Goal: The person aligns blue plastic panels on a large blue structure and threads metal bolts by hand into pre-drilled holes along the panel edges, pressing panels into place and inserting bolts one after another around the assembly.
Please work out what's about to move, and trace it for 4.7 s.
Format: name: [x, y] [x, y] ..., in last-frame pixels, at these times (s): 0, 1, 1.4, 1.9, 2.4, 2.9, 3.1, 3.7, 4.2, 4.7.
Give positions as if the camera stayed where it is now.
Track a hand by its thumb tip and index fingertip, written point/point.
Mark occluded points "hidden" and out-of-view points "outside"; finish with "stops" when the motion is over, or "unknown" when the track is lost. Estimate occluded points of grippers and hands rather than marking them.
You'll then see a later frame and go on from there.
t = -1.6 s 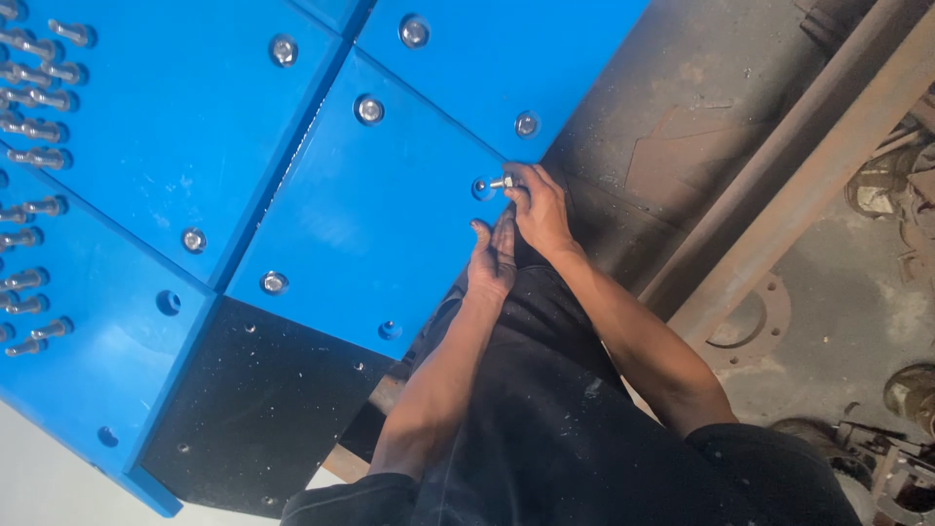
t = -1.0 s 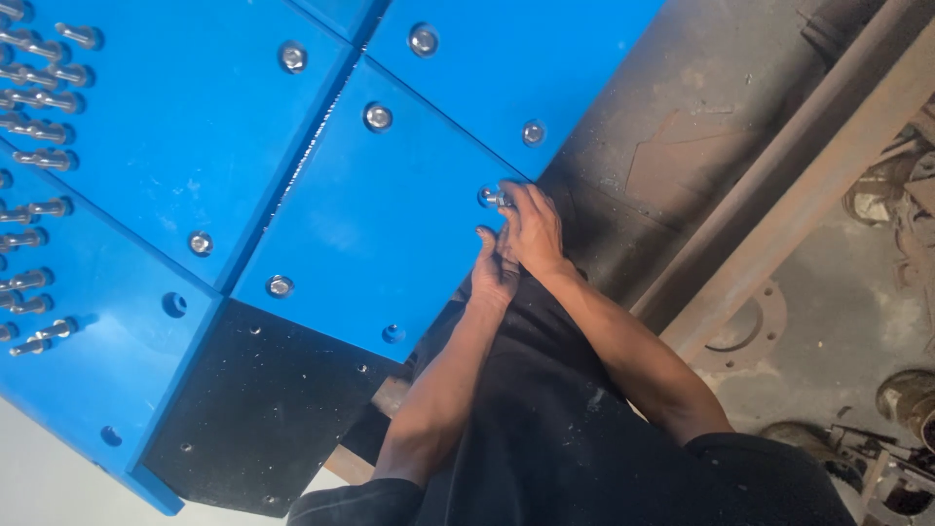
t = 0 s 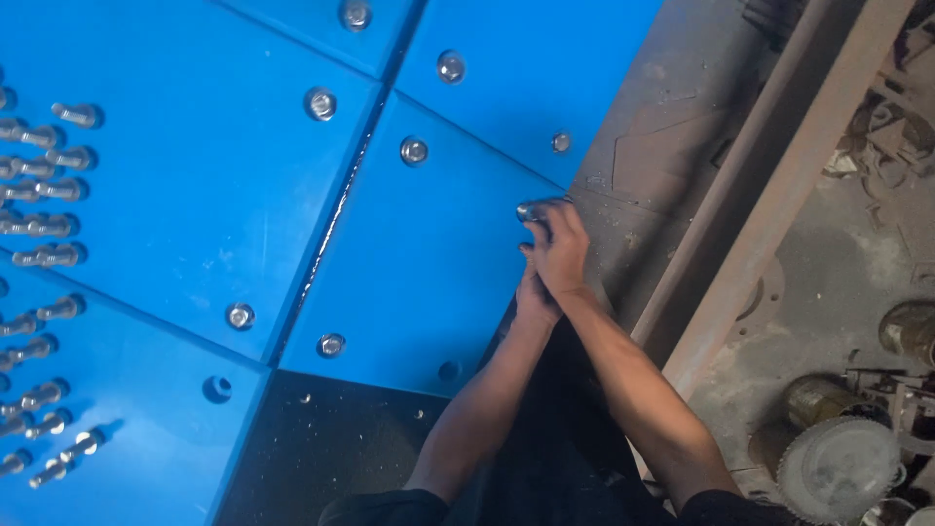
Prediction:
steel hex bolt with washer: [526, 213] [534, 214] [531, 220] [526, 218] [523, 224] [545, 203] [543, 211] [550, 179] [547, 179] [566, 157]
left hand: [525, 250]/[559, 237] [542, 257]/[560, 249] [537, 247]/[562, 242] [530, 246]/[563, 237] [528, 247]/[571, 237] [532, 233]/[577, 240] [536, 226]/[579, 237] [485, 265]/[496, 255] [150, 288]/[115, 291] [139, 233]/[101, 254]
right hand: [530, 223]/[537, 210] [526, 220]/[547, 217] [539, 227]/[551, 215] [530, 219]/[556, 214] [524, 230]/[537, 217] [549, 206]/[569, 200] [542, 213]/[555, 194] [552, 182]/[572, 168] [552, 184]/[560, 167] [566, 149]/[585, 149]

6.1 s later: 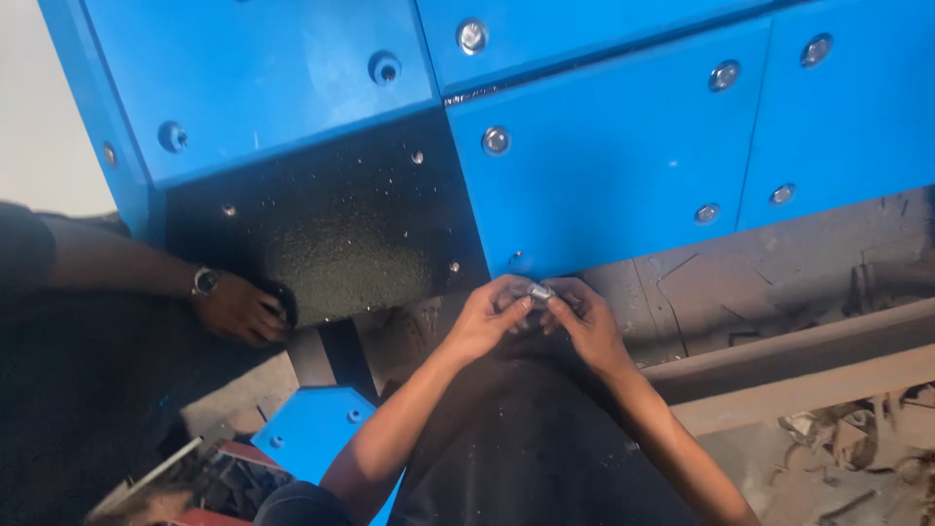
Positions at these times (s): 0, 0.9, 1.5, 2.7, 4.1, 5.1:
steel hex bolt with washer: [539, 292] [592, 290] [593, 285] [584, 269] [574, 234] [576, 243]
left hand: [529, 302]/[533, 289] [498, 253]/[532, 259] [503, 260]/[533, 266] [505, 266]/[529, 283] stops
right hand: [552, 300]/[544, 287] [567, 287]/[574, 273] [563, 283]/[575, 269] [547, 280]/[558, 269] [543, 270]/[555, 259] [540, 267]/[554, 265]

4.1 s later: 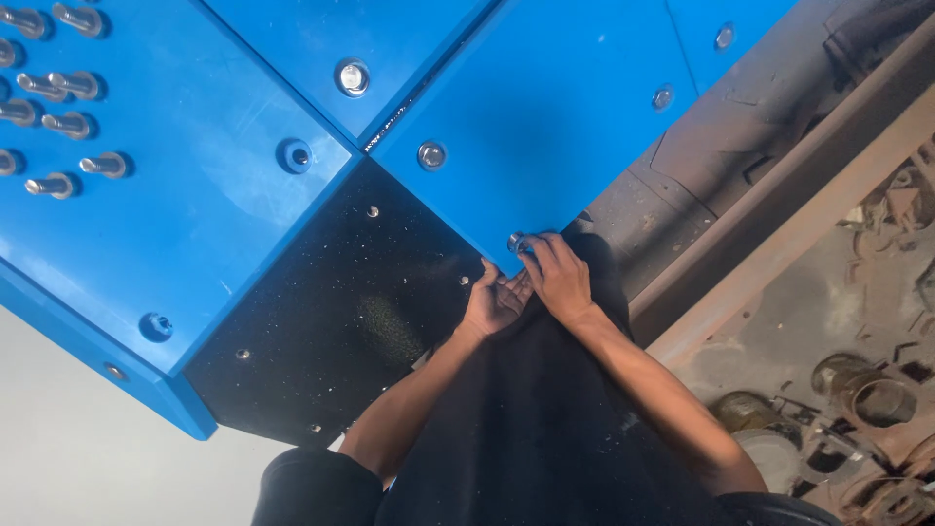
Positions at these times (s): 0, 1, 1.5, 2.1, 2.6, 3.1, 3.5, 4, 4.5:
steel hex bolt with washer: [519, 244] [518, 239] [519, 236] [523, 244] [523, 241] [528, 242] [532, 242] [537, 243] [534, 231]
left hand: [480, 255]/[519, 260] [485, 253]/[526, 262] [479, 250]/[515, 261] [486, 252]/[528, 261] [486, 251]/[525, 261] [495, 252]/[535, 260] [497, 252]/[537, 259] [505, 246]/[541, 257] [502, 241]/[540, 249]
right hand: [522, 255]/[528, 239] [520, 249]/[532, 241] [511, 248]/[540, 239] [522, 251]/[541, 240] [520, 246]/[543, 245] [530, 258]/[541, 245] [538, 260]/[542, 245] [551, 250]/[561, 242] [532, 239]/[552, 239]

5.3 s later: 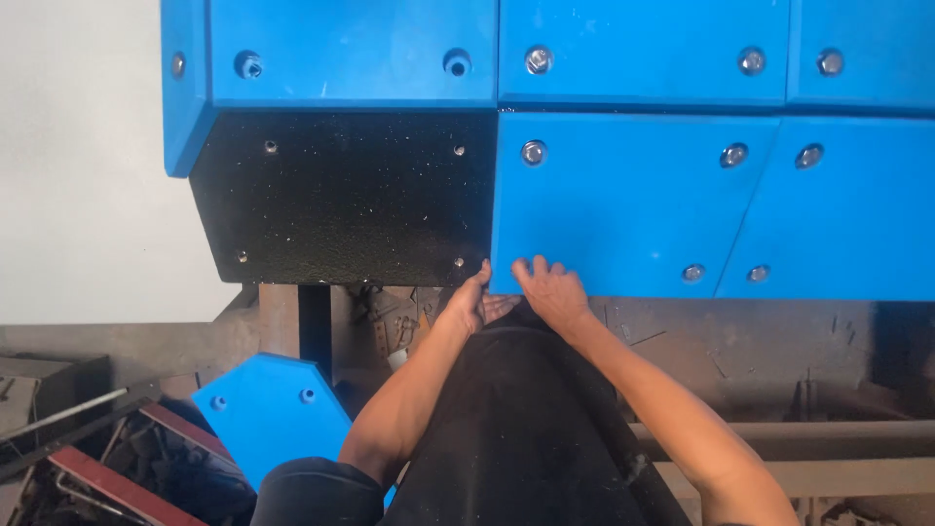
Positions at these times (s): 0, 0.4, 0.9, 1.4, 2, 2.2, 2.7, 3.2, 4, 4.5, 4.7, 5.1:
steel hex bolt with washer: hidden hidden [514, 272] [501, 256] [597, 278] stops
blue plastic panel with a cut corner: [285, 431] [285, 431] [285, 431] [285, 431] [285, 431] [285, 431] [267, 418] [294, 427] outside outside [272, 478] [421, 332]
left hand: [485, 259]/[511, 276] [489, 256]/[513, 270] [482, 257]/[507, 271] [469, 248]/[495, 260] [410, 317]/[430, 312] [400, 362]/[405, 364] [366, 381]/[363, 366] [372, 400]/[384, 385] [285, 513]/[287, 504] outside outside [281, 388]/[304, 322]
right hand: [524, 274]/[531, 267] [525, 272]/[531, 271] [510, 278]/[520, 275] [504, 271]/[491, 262] [499, 309]/[501, 296] [538, 340]/[546, 330] [637, 383]/[661, 361] [565, 388]/[586, 368] [485, 347]/[497, 325] [463, 358]/[465, 350] [468, 339]/[465, 342] [524, 319]/[516, 332]

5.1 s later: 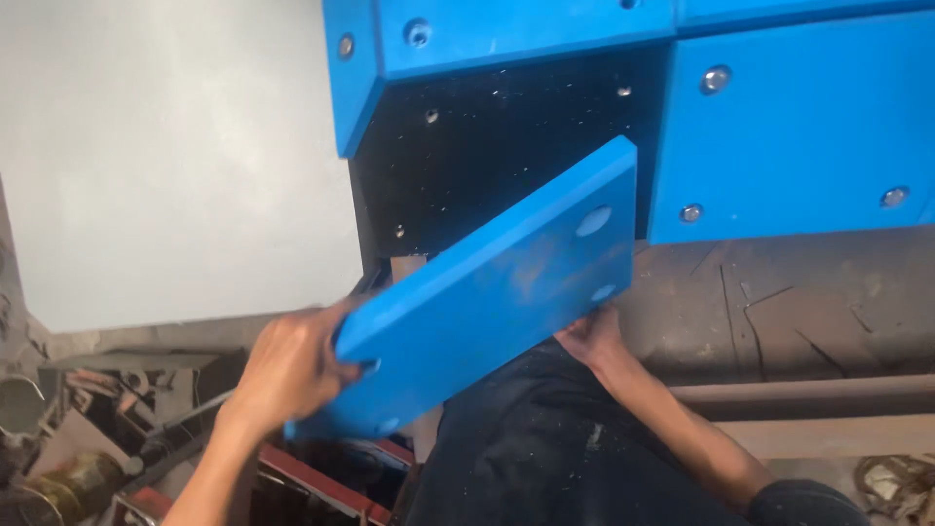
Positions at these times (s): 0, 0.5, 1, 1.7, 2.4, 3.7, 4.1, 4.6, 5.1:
blue plastic panel with a cut corner: [489, 300] [504, 205] [493, 173] [498, 154] [496, 176] [506, 180] [486, 201] [486, 208] [476, 186]
steel hex bolt with washer: hidden hidden outside outside outside outside outside outside [643, 107]
left hand: [353, 376]/[366, 306] [378, 205]/[393, 173] [383, 180]/[390, 134] [382, 150]/[390, 138] [367, 233]/[325, 234] [339, 211]/[326, 229] [334, 214]/[328, 228] [334, 222]/[323, 236] [327, 212]/[328, 226]
right hand: [590, 282]/[584, 297] [583, 295]/[560, 287] [576, 281]/[563, 284] [585, 276]/[572, 275] [609, 267]/[579, 260] [628, 275]/[589, 272] [656, 171]/[655, 170] outside [628, 154]/[629, 131]

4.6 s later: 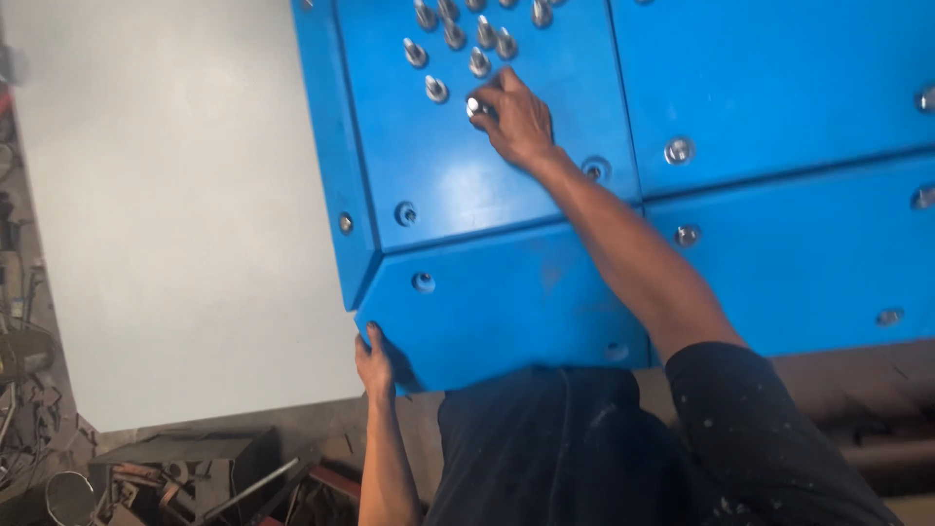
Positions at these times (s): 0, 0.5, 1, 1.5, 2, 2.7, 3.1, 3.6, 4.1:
blue plastic panel with a cut corner: [508, 307] [493, 284] [498, 278] [497, 280] [496, 283] [499, 276] [499, 281] stops
steel hex bolt with washer: [476, 108] [644, 259] [607, 229] [592, 218] [587, 211] [588, 204] [589, 205] [585, 212] [575, 212]
left hand: [371, 325]/[360, 330] [364, 316]/[364, 321] [368, 312]/[362, 318] [367, 314]/[359, 322] [367, 317]/[358, 323] [365, 307]/[359, 314] [366, 307]/[359, 316] [369, 311]/[359, 319] [364, 315]/[356, 322]
right hand: [475, 121]/[472, 99] [635, 266]/[635, 243] [601, 235]/[608, 224] [596, 232]/[592, 216] [588, 224]/[592, 215] [595, 226]/[604, 213] [594, 225]/[610, 219] [587, 234]/[609, 222] [585, 240]/[598, 217]

